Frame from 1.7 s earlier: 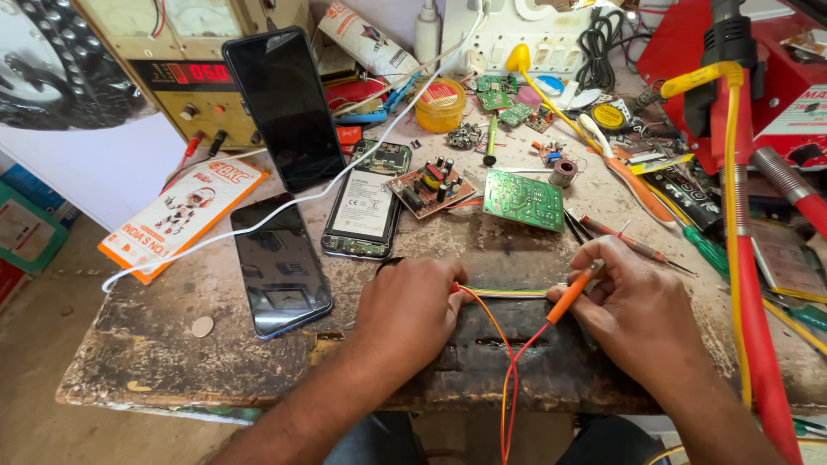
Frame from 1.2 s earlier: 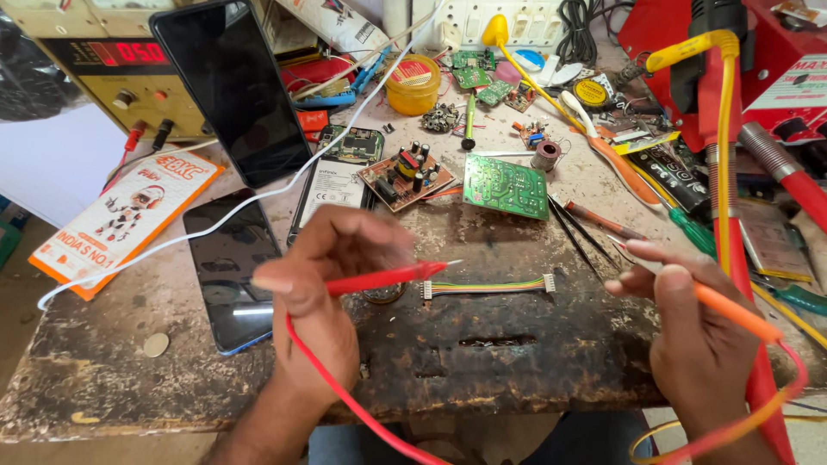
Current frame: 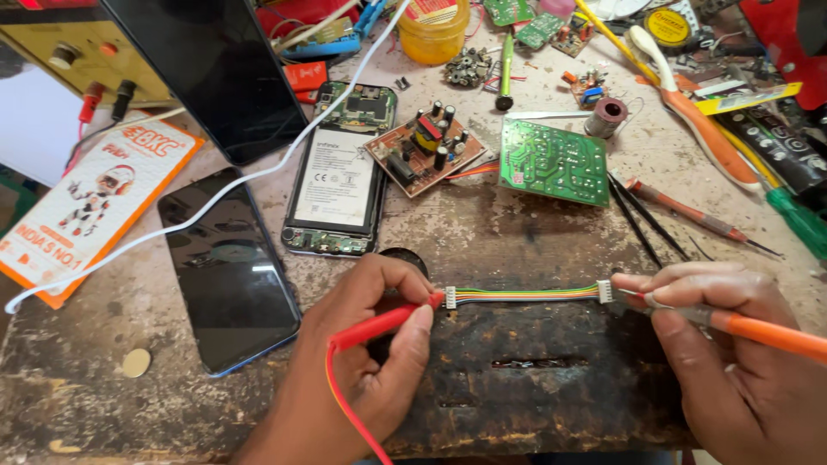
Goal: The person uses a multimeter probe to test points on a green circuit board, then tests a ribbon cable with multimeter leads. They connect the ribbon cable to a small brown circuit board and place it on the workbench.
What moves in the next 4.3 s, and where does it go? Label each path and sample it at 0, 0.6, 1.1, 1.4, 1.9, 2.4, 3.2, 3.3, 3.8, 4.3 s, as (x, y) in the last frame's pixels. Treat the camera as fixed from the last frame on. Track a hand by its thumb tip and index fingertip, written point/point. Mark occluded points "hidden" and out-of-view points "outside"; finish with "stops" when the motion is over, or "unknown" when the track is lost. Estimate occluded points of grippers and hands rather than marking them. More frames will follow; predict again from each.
red test probe: (385, 323) (395, 339) (403, 335) (403, 333) (349, 322) (362, 333) (370, 340) stops
orange test probe: (737, 324) (736, 300) (725, 272) (724, 264) (673, 290) (673, 309) (729, 294) (734, 292) (729, 293) (726, 293)
left hand: (423, 317)/(415, 301) (437, 320)/(423, 300) (438, 313)/(427, 289) (437, 313)/(426, 290) (389, 314)/(376, 301) (399, 322)/(384, 299) (410, 325)/(403, 315) stops
right hand: (665, 310)/(667, 296) (670, 292)/(668, 279) (639, 282)/(640, 268) (639, 276)/(637, 263) (621, 295)/(619, 277) (609, 303)/(612, 282) (654, 291)/(651, 279) (653, 292)/(651, 278) (642, 296)/(639, 280) (640, 297)/(636, 284)

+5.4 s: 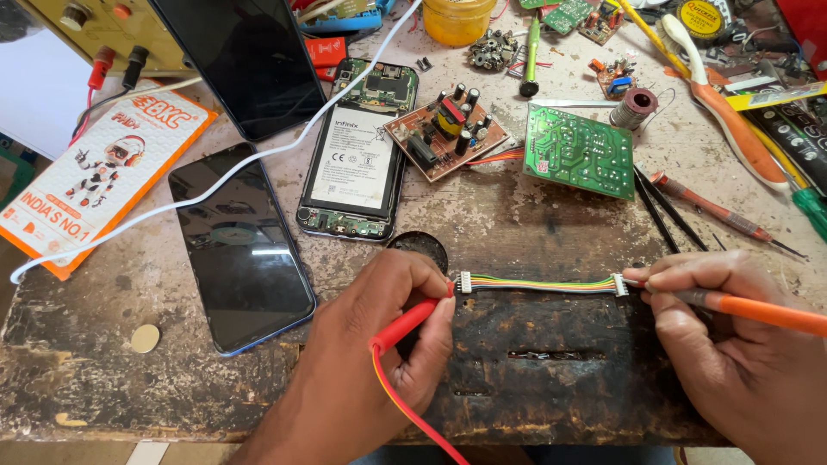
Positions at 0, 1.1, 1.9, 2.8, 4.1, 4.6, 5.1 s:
red test probe: (411, 320) (428, 325) (389, 320) (397, 322) (417, 323) (389, 325) (391, 330)
orange test probe: (743, 307) (796, 290) (736, 305) (741, 306) (803, 293) (742, 303) (735, 305)
left hand: (448, 311)/(434, 281) (472, 312)/(456, 289) (430, 312)/(419, 298) (436, 314)/(425, 293) (458, 314)/(446, 293) (429, 317)/(418, 304) (431, 324)/(420, 307)
right hand: (666, 303)/(666, 281) (693, 291)/(691, 276) (666, 301)/(663, 287) (668, 303)/(666, 286) (695, 293)/(689, 283) (669, 301)/(668, 290) (666, 300)/(666, 291)

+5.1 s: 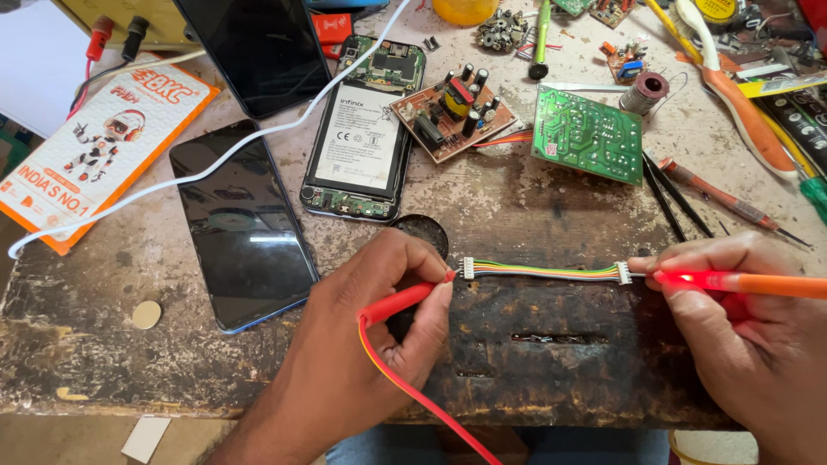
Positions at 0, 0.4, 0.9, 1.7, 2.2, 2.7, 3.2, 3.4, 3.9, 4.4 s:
red test probe: (403, 300) (402, 300) (404, 302) (413, 300) (407, 302) (401, 309) (405, 309) (403, 309) (400, 312) (403, 320)
orange test probe: (749, 283) (755, 283) (756, 284) (799, 280) (779, 284) (777, 287) (784, 288) (800, 280) (792, 285) (779, 289)
left hand: (444, 295)/(433, 277) (445, 292)/(434, 273) (447, 293)/(435, 274) (460, 293)/(451, 277) (451, 296)/(440, 283) (448, 303)/(435, 292) (450, 305)/(438, 292) (450, 303)/(440, 292) (448, 304)/(438, 295) (450, 319)/(436, 308)
right hand: (679, 278)/(678, 269) (679, 276)/(680, 272) (681, 279)/(683, 270) (691, 282)/(687, 270) (682, 283)/(683, 271) (683, 286)/(682, 275) (687, 286)/(684, 276) (699, 278)/(697, 270) (687, 285)/(683, 274) (682, 287)/(680, 275)

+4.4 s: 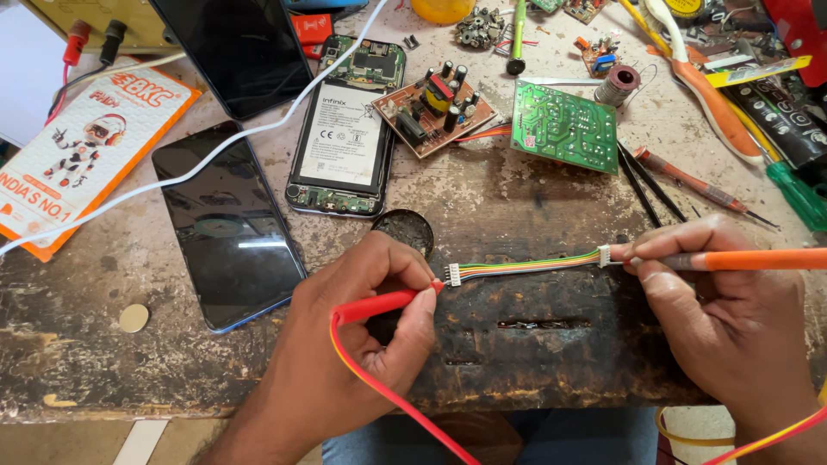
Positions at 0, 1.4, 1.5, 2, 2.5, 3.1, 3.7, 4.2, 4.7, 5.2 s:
red test probe: (385, 302) (378, 297) (387, 293) (570, 235) outside (323, 59) (330, 44) stops
orange test probe: (737, 261) (788, 263) (795, 287) (707, 223) outside (371, 69) (365, 63) stops
multicolored ribbon cable: (530, 266) (530, 266) (530, 266) (530, 266) (530, 266) (547, 257) (614, 204) (611, 52) (621, 26) outside
large green circuit board: (565, 127) (565, 127) (565, 127) (565, 127) (565, 127) (565, 127) (636, 110) outside outside outside
small brown circuit board: (433, 110) (433, 110) (433, 110) (433, 110) (433, 110) (433, 110) (433, 110) (433, 110) (507, 87) outside
left hand: (430, 300)/(416, 290) (434, 289)/(427, 278) (450, 281)/(446, 264) unknown
right hand: (650, 264)/(648, 253) (693, 253)/(691, 243) (713, 251)/(720, 233) outside outside (725, 354)/(729, 314) outside/(806, 203) (730, 41)/(683, 49) outside outside

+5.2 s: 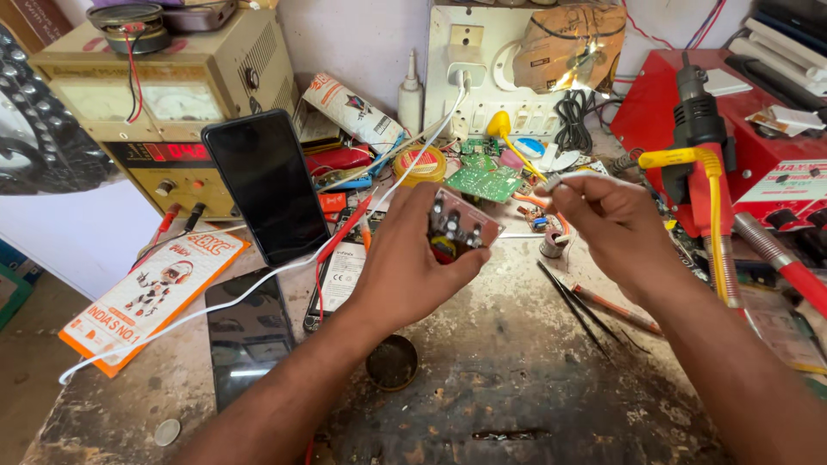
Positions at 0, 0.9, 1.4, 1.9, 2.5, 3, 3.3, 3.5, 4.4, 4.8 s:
multicolored ribbon cable: (549, 189) (531, 240) (526, 250) (541, 266) (537, 230) (538, 231) (537, 233) (537, 233) (535, 238) (534, 243)
small brown circuit board: (459, 226) (466, 238) (467, 251) (474, 252) (491, 252) (497, 252) stops
left hand: (482, 255)/(448, 194) (492, 252)/(486, 223) (485, 268)/(477, 244) (485, 266)/(488, 222) (505, 262)/(513, 209) (513, 261)/(519, 209) (514, 263)/(519, 206) (514, 264)/(520, 206) (513, 266)/(514, 200) (503, 270)/(517, 201)
right hand: (554, 196)/(543, 196) (511, 241)/(511, 219) (507, 256)/(507, 233) (508, 246)/(511, 236) (527, 241)/(537, 231) (537, 236)/(550, 233) (537, 238)/(550, 233) (537, 237)/(550, 234) (539, 230)/(539, 216) (536, 238)/(528, 225)

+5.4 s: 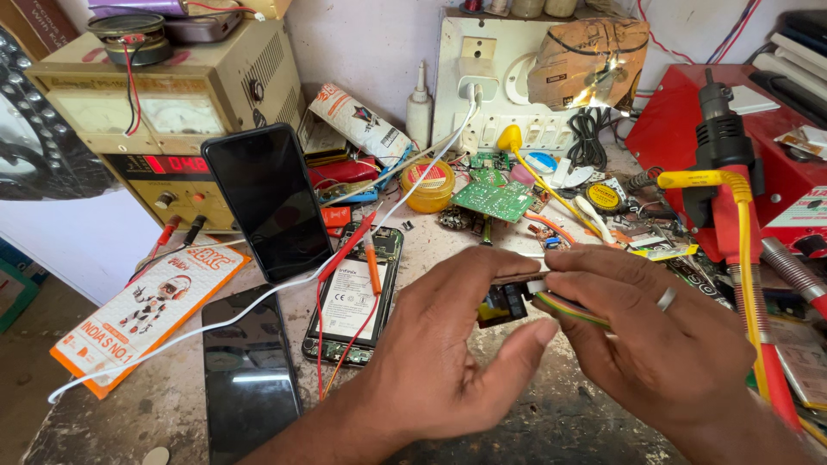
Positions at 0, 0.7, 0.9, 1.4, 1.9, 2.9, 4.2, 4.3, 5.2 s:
multicolored ribbon cable: (571, 309) (544, 316) (543, 318) (576, 358) (574, 372) (551, 379) (532, 384) (532, 385) (548, 372)
small brown circuit board: (509, 296) (493, 295) (491, 297) (499, 280) (507, 287) (500, 290) (496, 302) (496, 302) (499, 292)
left hand: (534, 333)/(528, 275) (505, 320)/(515, 279) (506, 317)/(512, 279) (502, 301)/(511, 264) (513, 311)/(525, 274) (499, 309)/(513, 276) (494, 319)/(505, 284) (495, 318)/(505, 283) (501, 312)/(511, 276)
right hand: (557, 293)/(565, 271) (555, 300)/(544, 285) (550, 300)/(543, 285) (587, 286)/(591, 235) (555, 301)/(578, 260) (553, 303)/(608, 284) (539, 313)/(595, 310) (540, 314)/(595, 312) (545, 306)/(568, 271)

